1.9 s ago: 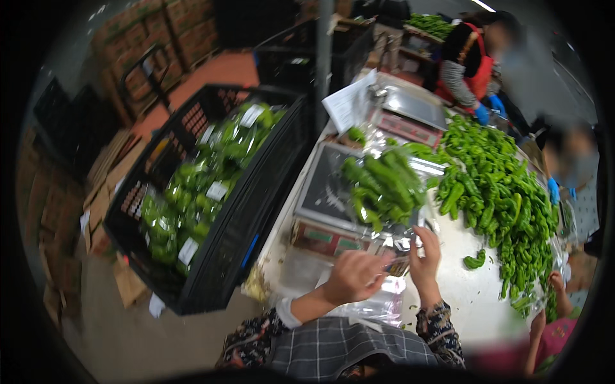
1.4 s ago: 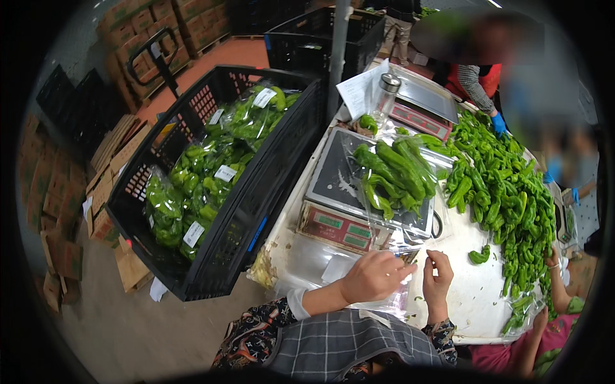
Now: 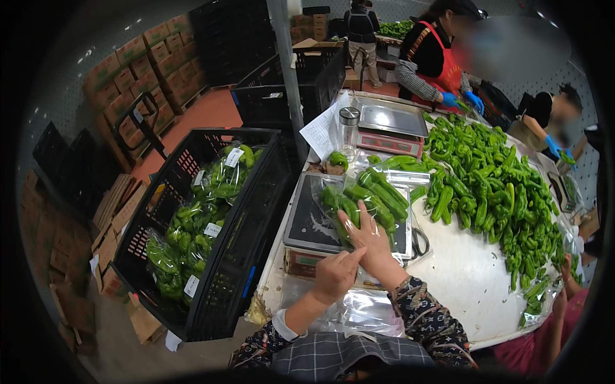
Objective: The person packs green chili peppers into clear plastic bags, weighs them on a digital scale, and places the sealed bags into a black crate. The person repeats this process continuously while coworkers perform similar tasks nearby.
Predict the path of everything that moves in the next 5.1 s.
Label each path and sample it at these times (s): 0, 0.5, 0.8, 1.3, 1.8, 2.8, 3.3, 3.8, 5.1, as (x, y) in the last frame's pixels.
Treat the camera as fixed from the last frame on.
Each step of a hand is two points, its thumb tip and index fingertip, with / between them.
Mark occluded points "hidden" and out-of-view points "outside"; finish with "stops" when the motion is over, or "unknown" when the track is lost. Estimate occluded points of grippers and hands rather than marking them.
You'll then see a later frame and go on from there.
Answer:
labeled clear bag of green peppers: (365, 204) (360, 206) (379, 222) (380, 171) (362, 219) (365, 219) (365, 219) (363, 221) (362, 238)
left hand: (356, 257)/(363, 248) (338, 260)/(330, 233) (323, 197)/(336, 181) (312, 166)/(322, 160) (318, 266)/(329, 258) (326, 270)/(336, 249) (321, 270)/(331, 248) (304, 267)/(301, 241) (318, 269)/(329, 251)
right hand: (359, 243)/(345, 215) (416, 239)/(418, 233) (459, 196)/(455, 200) (442, 163)/(437, 169) (395, 257)/(400, 243) (331, 286)/(334, 283) (358, 291)/(361, 289) (485, 249)/(493, 239) (407, 273)/(400, 260)

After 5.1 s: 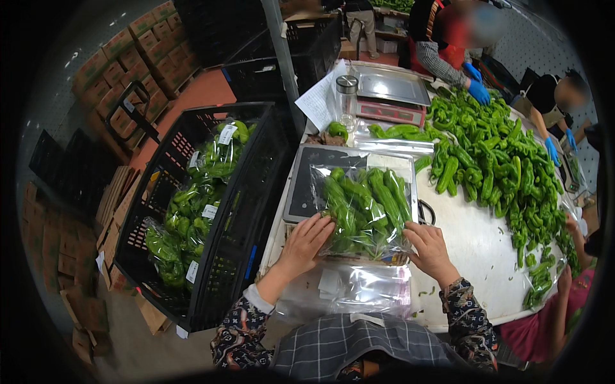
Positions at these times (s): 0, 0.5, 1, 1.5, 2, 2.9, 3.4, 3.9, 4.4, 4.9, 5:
labeled clear bag of green peppers: (366, 209) (378, 231) (327, 250) (191, 195) (199, 204) (194, 208) stops
clear plastic bag: hidden hidden hidden hidden hidden (356, 299) (458, 260) (474, 270) (486, 258) (476, 260) (470, 261)
left hand: (322, 244)/(333, 224) (335, 213)/(340, 195) (272, 251)/(280, 215) (160, 202)/(167, 197) (201, 213)/(187, 193) (286, 279)/(290, 258) (438, 307)/(439, 284) (420, 280)/(424, 273) (393, 298)/(378, 287) (371, 300)/(364, 270) (373, 297)/(368, 267)
right hand: (415, 246)/(407, 233) (433, 183)/(429, 183) (457, 230)/(431, 236) (422, 247)/(413, 250) (516, 300)/(511, 292) (387, 282)/(392, 281) (492, 248)/(489, 256) (506, 258)/(499, 267) (516, 254)/(510, 264) (500, 253)/(497, 262) (497, 253)/(493, 259)

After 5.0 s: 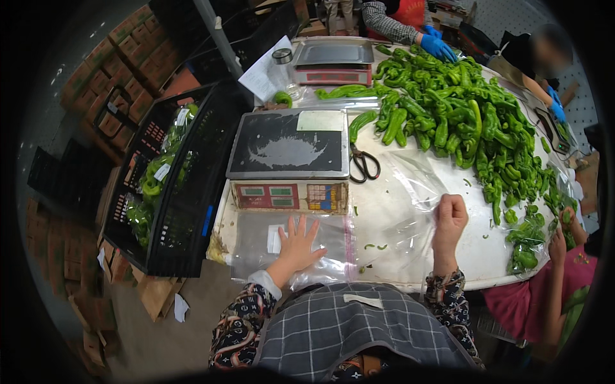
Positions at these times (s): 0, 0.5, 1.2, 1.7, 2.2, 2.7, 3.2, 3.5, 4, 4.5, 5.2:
clear plastic bag: (408, 206) (368, 222) (379, 154) (503, 161) (424, 174) (397, 170) (391, 167) (396, 182) (380, 197) (381, 185) (381, 215)
long light-green pepper: (477, 118) (477, 118) (477, 118) (477, 118) (477, 118) (477, 118) (477, 118) (477, 118) (477, 118) (466, 112) (442, 190)
stubby dark-green pepper: hidden hidden hidden hidden hidden hidden hidden hidden hidden (455, 117) (448, 212)
left hand: (323, 254)/(315, 223) (353, 220)/(356, 221) (390, 240)/(388, 245) (456, 293)/(466, 287) (420, 234)/(430, 228) (372, 165)/(380, 148) (360, 152)/(363, 142) (385, 165)/(390, 151) (347, 183)/(347, 180) (339, 180)/(340, 176) (343, 191)/(343, 189)
right hand: (443, 196)/(440, 204) (391, 210)/(391, 222) (418, 173)/(409, 186) (533, 151)/(531, 167) (443, 179)/(452, 186) (398, 205)/(414, 208) (465, 228)/(471, 229) (399, 253)/(389, 240) (444, 183)/(435, 173) (449, 124)/(473, 130) (463, 192)/(462, 192)

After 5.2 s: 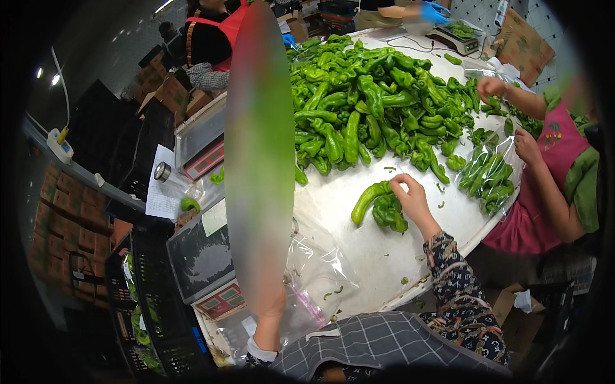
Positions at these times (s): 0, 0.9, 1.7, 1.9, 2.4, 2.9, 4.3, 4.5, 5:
clear plastic bag: (319, 264) (318, 229) (323, 233) (322, 235) (321, 236) (323, 232) (324, 234) (323, 228) (312, 231)
long light-green pepper: (368, 199) (371, 200) (367, 202) (369, 187) (329, 266) (325, 232) (329, 229) (331, 226) hidden
stubby dark-green pepper: (389, 213) (334, 249) (315, 228) (313, 230) (309, 226) (307, 230) (309, 224) (313, 223) hidden
handful of green peppers: hidden hidden hidden hidden hidden (430, 163) (404, 209) (362, 273) (315, 229)
left hand: (272, 267)/(271, 263) (310, 253)/(308, 247) (314, 263)/(311, 257) (320, 262)/(314, 251) (321, 263)/(318, 246) (318, 264)/(318, 249) (311, 257)/(314, 247) (316, 251)/(320, 241) (329, 266)/(331, 249)
right hand: (393, 184)/(393, 183) (344, 260)/(349, 242) (374, 206)/(368, 192) (390, 194)/(388, 181) (355, 262)/(341, 267) (369, 260)/(378, 240) (413, 216)/(405, 193) (377, 275)/(362, 253) (316, 243)/(317, 214)

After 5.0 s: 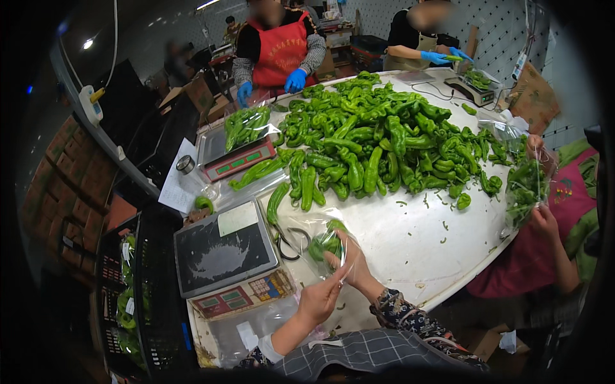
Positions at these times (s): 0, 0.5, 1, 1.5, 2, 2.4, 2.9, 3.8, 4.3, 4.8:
clear plastic bag: (325, 250) (321, 252) (322, 260) (327, 258) (329, 272) (329, 291) stops
thick green pepper: (372, 170) (372, 170) (352, 170) (357, 306) (340, 259) hidden hidden hidden hidden hidden
clear bag of green peppers: (527, 187) (527, 187) (527, 187) (527, 187) (527, 187) (373, 231) (297, 253) (219, 238) stops
left hand: (340, 282)/(343, 266) (306, 287)/(307, 275) (308, 290)/(309, 278) (321, 284)/(324, 272) (327, 311)/(334, 298) (330, 333)/(340, 317) (294, 336)/(297, 319) (271, 337)/(276, 324) (262, 337)/(265, 325) (276, 337)/(280, 325)
right hand: (326, 261)/(332, 235) (334, 265)/(323, 257) (356, 187)/(365, 169) (388, 295)/(370, 299) (374, 279)/(375, 261) (414, 218)/(410, 220) (327, 157)/(319, 165) (278, 260)/(277, 259) (258, 227)/(247, 209) (401, 234)/(404, 214)

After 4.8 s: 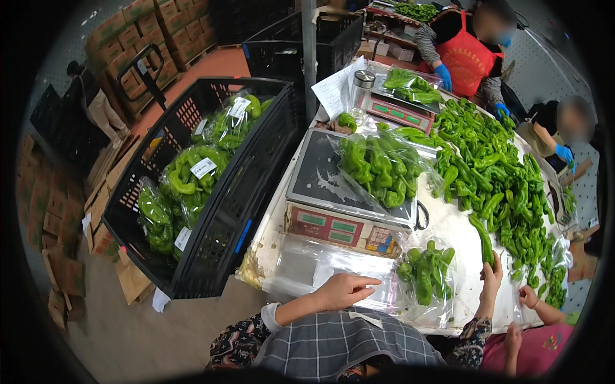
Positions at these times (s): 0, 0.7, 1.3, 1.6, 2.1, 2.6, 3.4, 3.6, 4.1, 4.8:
clear bag of green peppers: (382, 168) (385, 166) (386, 180) (391, 244) (375, 156) (378, 169) (378, 171) (376, 171) (376, 169) (372, 177)
slender green pepper: (483, 240) (488, 253) stops
left hand: (369, 292)/(379, 281) (390, 214)/(389, 176) (335, 206)/(341, 183) (339, 155)/(354, 148) (329, 180)/(332, 159) (330, 218)/(324, 186) (325, 217)/(326, 189) (325, 214)/(330, 185) (327, 216)/(330, 186) (292, 207)/(295, 186)
right hand: (487, 264)/(494, 252) (428, 205)/(435, 196) (433, 222)/(430, 228) (474, 190)/(467, 203) (435, 184)/(431, 190) (353, 231)/(356, 222) (343, 236)/(347, 229) (329, 238)/(332, 230) (332, 234)/(337, 231) (522, 213)/(525, 212)

